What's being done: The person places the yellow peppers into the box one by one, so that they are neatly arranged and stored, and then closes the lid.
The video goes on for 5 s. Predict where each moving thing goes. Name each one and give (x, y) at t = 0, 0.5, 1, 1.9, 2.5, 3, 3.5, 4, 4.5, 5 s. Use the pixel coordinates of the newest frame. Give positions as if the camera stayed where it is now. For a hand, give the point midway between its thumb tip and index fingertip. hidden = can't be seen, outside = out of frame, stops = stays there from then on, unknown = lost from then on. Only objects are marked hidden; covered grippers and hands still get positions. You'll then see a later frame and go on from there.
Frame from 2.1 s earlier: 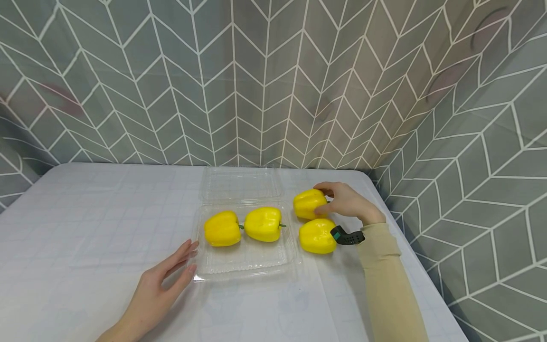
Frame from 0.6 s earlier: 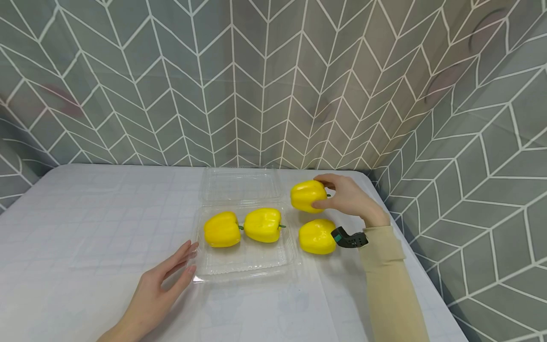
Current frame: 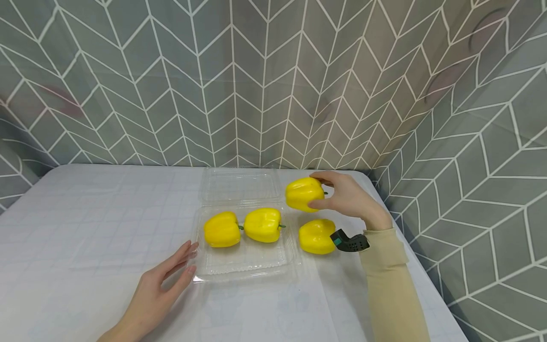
yellow bell pepper: (304, 195) (298, 195) (288, 202) (270, 214) (264, 220) (259, 225) (252, 235) (237, 249) (230, 253) (226, 256)
right hand: (308, 192) (302, 193) (292, 199) (273, 214) (267, 220) (262, 223) (254, 234) (240, 247) (231, 250) (227, 256)

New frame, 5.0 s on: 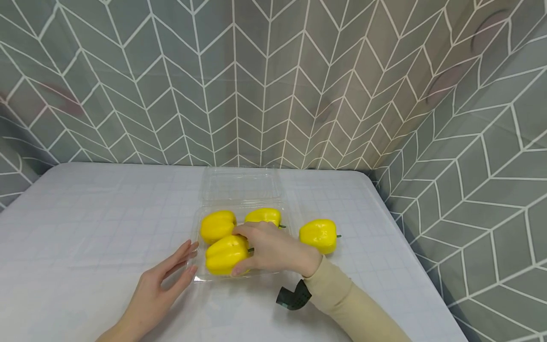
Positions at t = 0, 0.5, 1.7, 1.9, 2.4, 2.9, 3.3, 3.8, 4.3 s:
right hand: (228, 256) (232, 252) (235, 257) (238, 257) (250, 246) (271, 233) (293, 229) (312, 223) (317, 221)

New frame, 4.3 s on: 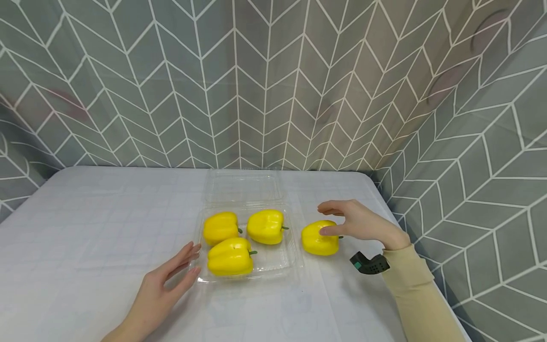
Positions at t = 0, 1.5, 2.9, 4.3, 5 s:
yellow bell pepper: (320, 238) (320, 237) (320, 227) (302, 230) (288, 232)
right hand: (319, 222) (317, 239) (317, 228) (296, 233) (285, 237)

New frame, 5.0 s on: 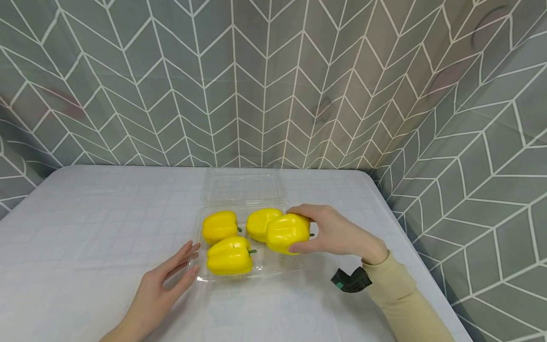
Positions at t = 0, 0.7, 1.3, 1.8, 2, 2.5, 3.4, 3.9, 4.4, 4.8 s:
yellow bell pepper: (288, 234) (279, 242) (275, 246) (274, 249) (273, 249) (271, 250) (274, 249) (270, 250) stops
right hand: (285, 236) (275, 242) (276, 245) (277, 248) (276, 248) (274, 251) (276, 250) (272, 252) stops

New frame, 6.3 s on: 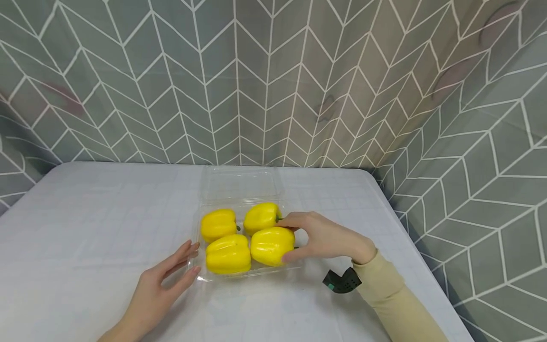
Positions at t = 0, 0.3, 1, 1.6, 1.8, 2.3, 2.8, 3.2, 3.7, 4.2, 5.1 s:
left hand: (191, 257) (191, 256) (191, 256) (194, 258) (193, 258) (190, 256) (193, 251) (190, 229) (191, 208) (196, 208) (196, 207)
right hand: (274, 247) (274, 246) (277, 247) (272, 249) (271, 249) (275, 244) (284, 236) (289, 216) (293, 198) stops

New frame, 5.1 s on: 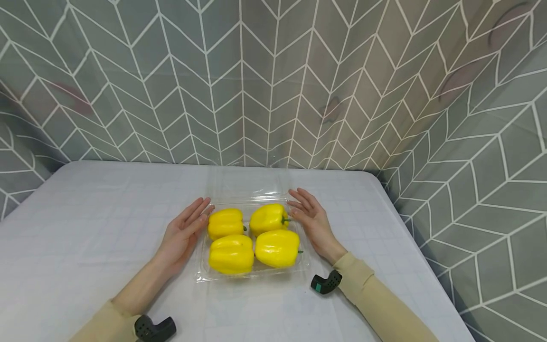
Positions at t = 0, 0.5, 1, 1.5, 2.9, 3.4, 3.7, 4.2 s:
clear plastic box with hinged lid: (250, 225) (250, 216) (250, 219) (251, 229) (252, 249) stops
left hand: (200, 207) (200, 206) (199, 206) (199, 209) (190, 244) (192, 260) (193, 263) (195, 266)
right hand: (293, 200) (294, 200) (293, 200) (294, 204) (304, 239) (306, 263) (304, 267) (304, 262)

